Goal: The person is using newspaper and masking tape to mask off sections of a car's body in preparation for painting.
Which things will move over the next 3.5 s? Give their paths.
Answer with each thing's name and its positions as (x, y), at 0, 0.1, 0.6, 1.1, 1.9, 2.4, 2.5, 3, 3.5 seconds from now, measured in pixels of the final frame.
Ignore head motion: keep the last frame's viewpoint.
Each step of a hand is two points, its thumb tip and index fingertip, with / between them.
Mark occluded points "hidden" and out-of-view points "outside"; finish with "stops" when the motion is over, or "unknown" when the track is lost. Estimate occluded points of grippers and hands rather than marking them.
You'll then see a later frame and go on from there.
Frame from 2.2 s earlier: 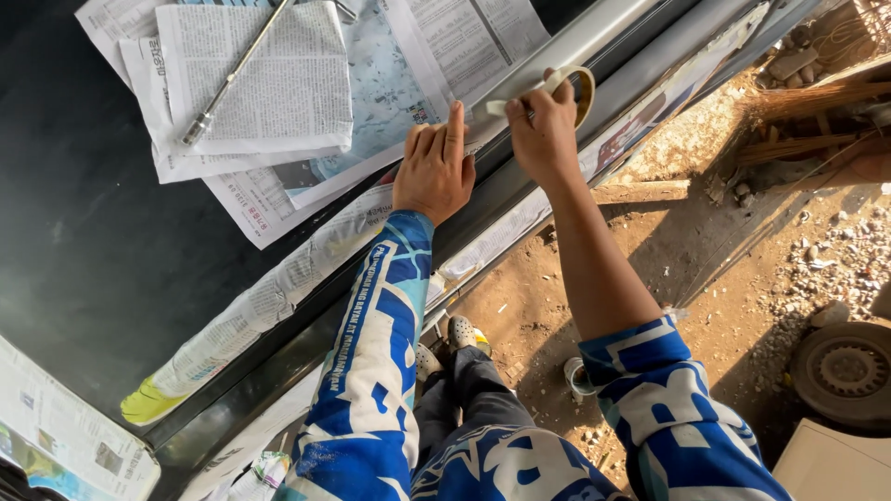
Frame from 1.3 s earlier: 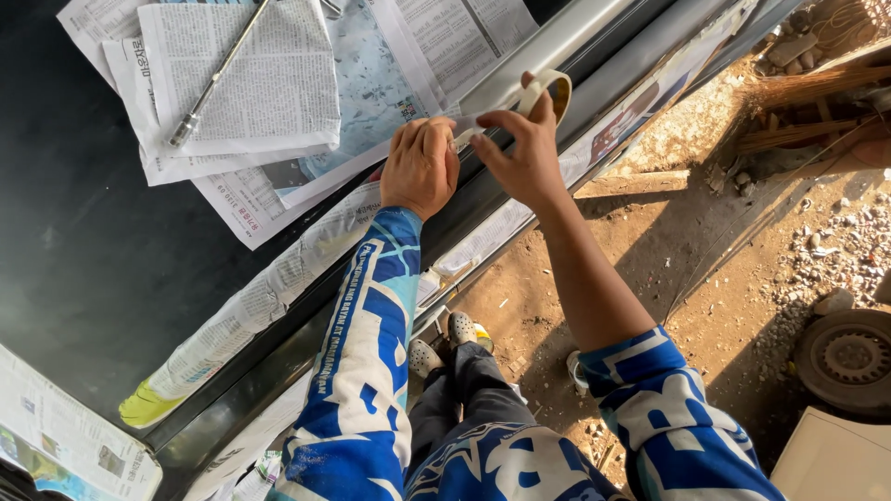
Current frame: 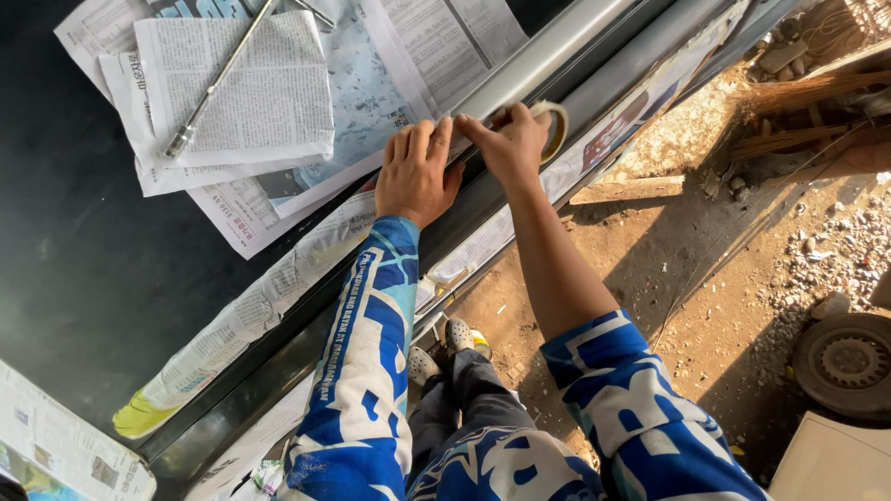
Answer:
masking tape roll: (550, 131) (545, 134) (542, 139) (528, 173) (531, 166) (533, 164) (533, 165) (546, 155) (319, 93)
folded newspaper sheet with dark blue headline photo: (237, 92) (237, 92) (237, 92) (237, 92) (188, 24) (49, 110) (26, 125) (279, 255) (288, 259)
left hand: (456, 164)/(445, 115) (458, 165)/(446, 113) (461, 163)/(442, 111) (365, 140)/(328, 113) (162, 70)/(134, 91) unknown
right hand: (459, 119)/(497, 126) (463, 116)/(496, 126) (477, 120)/(505, 121) (475, 165)/(487, 144) (475, 165)/(487, 145) (477, 164)/(489, 143) (477, 164)/(490, 142) (497, 149)/(514, 130) (314, 127)/(298, 86)

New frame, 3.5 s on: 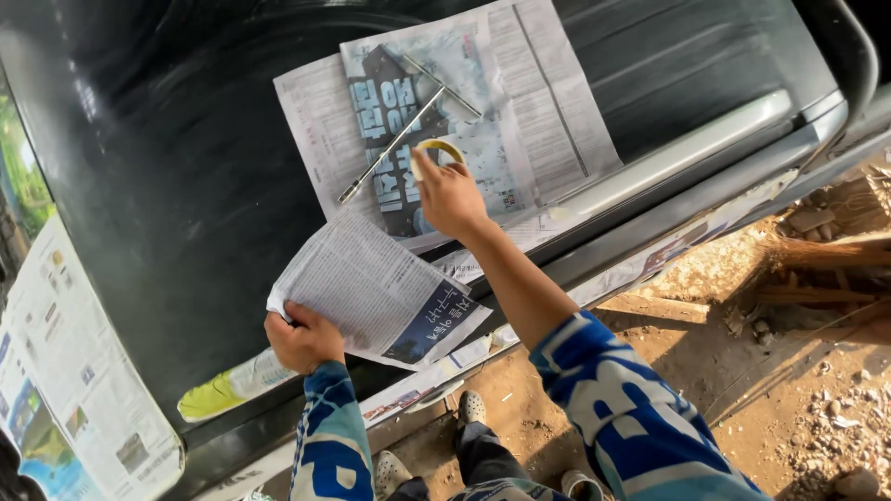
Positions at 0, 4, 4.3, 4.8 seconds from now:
masking tape roll: (437, 159) (473, 352) stops
folded newspaper sheet with dark blue headline photo: (373, 292) outside outside outside
right hand: (425, 184)/(422, 150) outside outside outside

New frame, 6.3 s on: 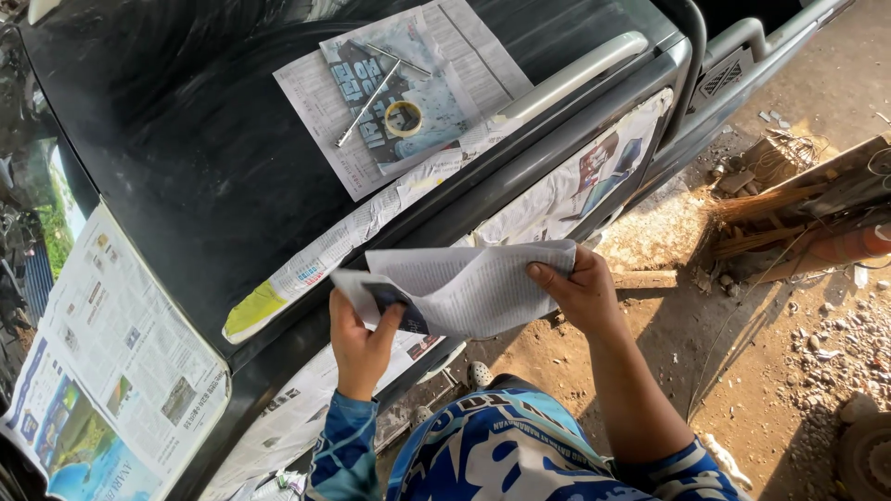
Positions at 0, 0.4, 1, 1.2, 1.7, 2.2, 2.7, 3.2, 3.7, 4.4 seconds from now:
folded newspaper sheet with dark blue headline photo: (457, 289) (442, 291) (377, 330) (323, 337) (345, 334) (320, 307) (358, 278) (385, 281) (429, 298) (467, 304)
left hand: (396, 306)/(372, 282) (355, 294)/(347, 289) (289, 323)/(293, 298) (203, 324)/(195, 309) (226, 303)/(204, 302) (174, 292)/(158, 286) (151, 302)/(140, 289) (172, 309)/(165, 299) (228, 315)/(230, 305) (257, 297)/(261, 295)
right hand: (534, 271)/(533, 258) (522, 289)/(516, 273) (449, 342)/(438, 315) (467, 339)/(465, 327) (481, 337)/(477, 323) (521, 310)/(516, 299) (558, 281)/(554, 266) (613, 248)/(602, 234) (648, 230)/(645, 232) (688, 239)/(687, 239)

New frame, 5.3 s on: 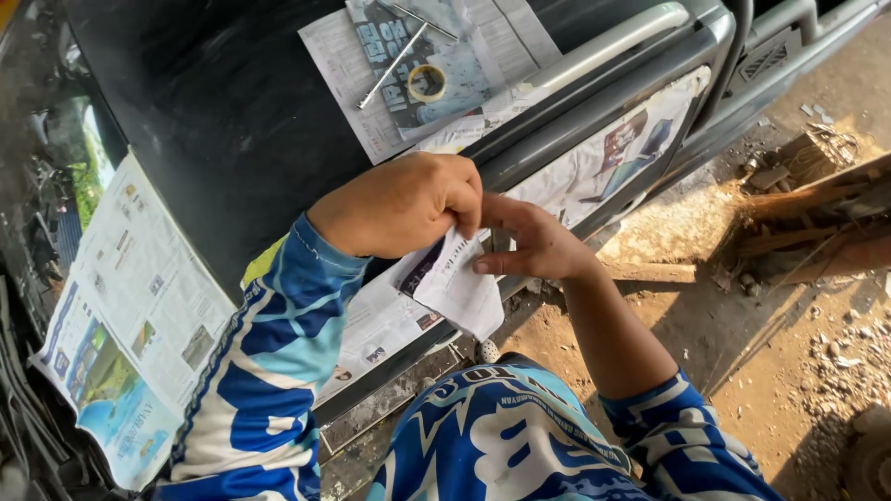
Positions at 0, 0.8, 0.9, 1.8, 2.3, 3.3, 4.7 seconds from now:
folded newspaper sheet with dark blue headline photo: (454, 283) (477, 225) (480, 225) (470, 245) (474, 241) (481, 284) (372, 174)
left hand: (453, 213)/(467, 218) (461, 211)/(451, 211) (460, 210)/(450, 211) (449, 219)/(432, 230) (450, 225)/(442, 226) (481, 232)/(473, 217) (328, 49)/(318, 55)
right hand: (482, 266)/(466, 208) (503, 205)/(495, 190) (502, 206)/(496, 190) (519, 196)/(513, 183) (516, 201)/(509, 187) (471, 242)/(481, 239) (514, 218)/(517, 195)

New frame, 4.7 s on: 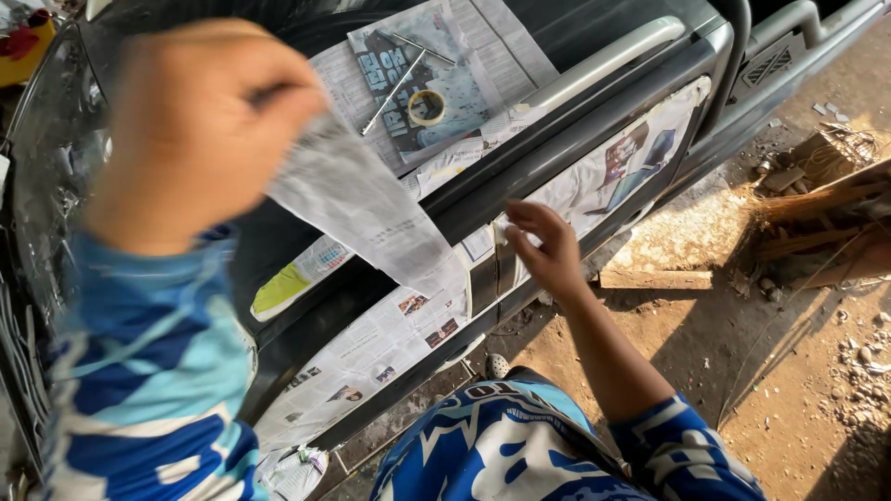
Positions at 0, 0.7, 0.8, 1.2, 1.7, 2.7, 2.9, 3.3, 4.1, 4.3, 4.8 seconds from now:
folded newspaper sheet with dark blue headline photo: (359, 202) (424, 238) (413, 230) (270, 158) (417, 197) (442, 223) (444, 234) (458, 208) (465, 242) (461, 263) (465, 260)
left hand: (311, 92)/(302, 98) (421, 185)/(408, 175) (393, 161)/(378, 153) (196, 41)/(191, 23) (395, 123)/(382, 116) (347, 298)/(336, 312) (482, 416)/(470, 422) (505, 383)/(504, 379) (464, 258)/(470, 266) (421, 253)/(421, 250) (416, 221)/(403, 214)
right hand: (509, 233)/(511, 210) (441, 220)/(459, 212) (452, 234)/(469, 226) (517, 311)/(523, 311) (448, 209)/(459, 170) (488, 236)/(491, 236) (489, 238)/(494, 239) (506, 233)/(505, 239) (463, 286)/(470, 241) (500, 252)/(494, 245) (503, 233)/(498, 222)

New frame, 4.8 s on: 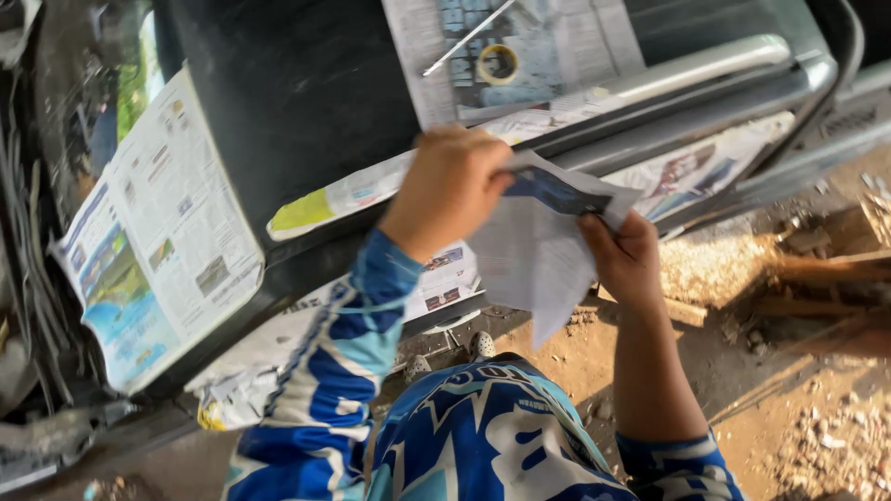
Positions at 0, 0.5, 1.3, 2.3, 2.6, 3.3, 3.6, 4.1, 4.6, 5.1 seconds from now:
folded newspaper sheet with dark blue headline photo: (540, 237) (547, 247) (511, 255) (529, 260) (511, 269) (518, 241) (531, 228) (510, 215) (497, 222) (489, 232)
left hand: (509, 180)/(501, 169) (519, 227)/(520, 225) (505, 229)/(500, 234) (510, 252)/(500, 240) (483, 271)/(474, 259) (436, 200)/(434, 196) (480, 231)/(462, 186) (440, 189)/(439, 178) (446, 222)/(443, 225) (477, 257)/(470, 227)
right hand: (585, 219)/(583, 207) (568, 229)/(578, 211) (533, 220)/(535, 205) (547, 244)/(545, 229) (557, 270)/(553, 254) (576, 239)/(569, 212) (561, 246)/(551, 231) (567, 231)/(571, 197) (546, 243)/(540, 235) (535, 264)/(532, 242)

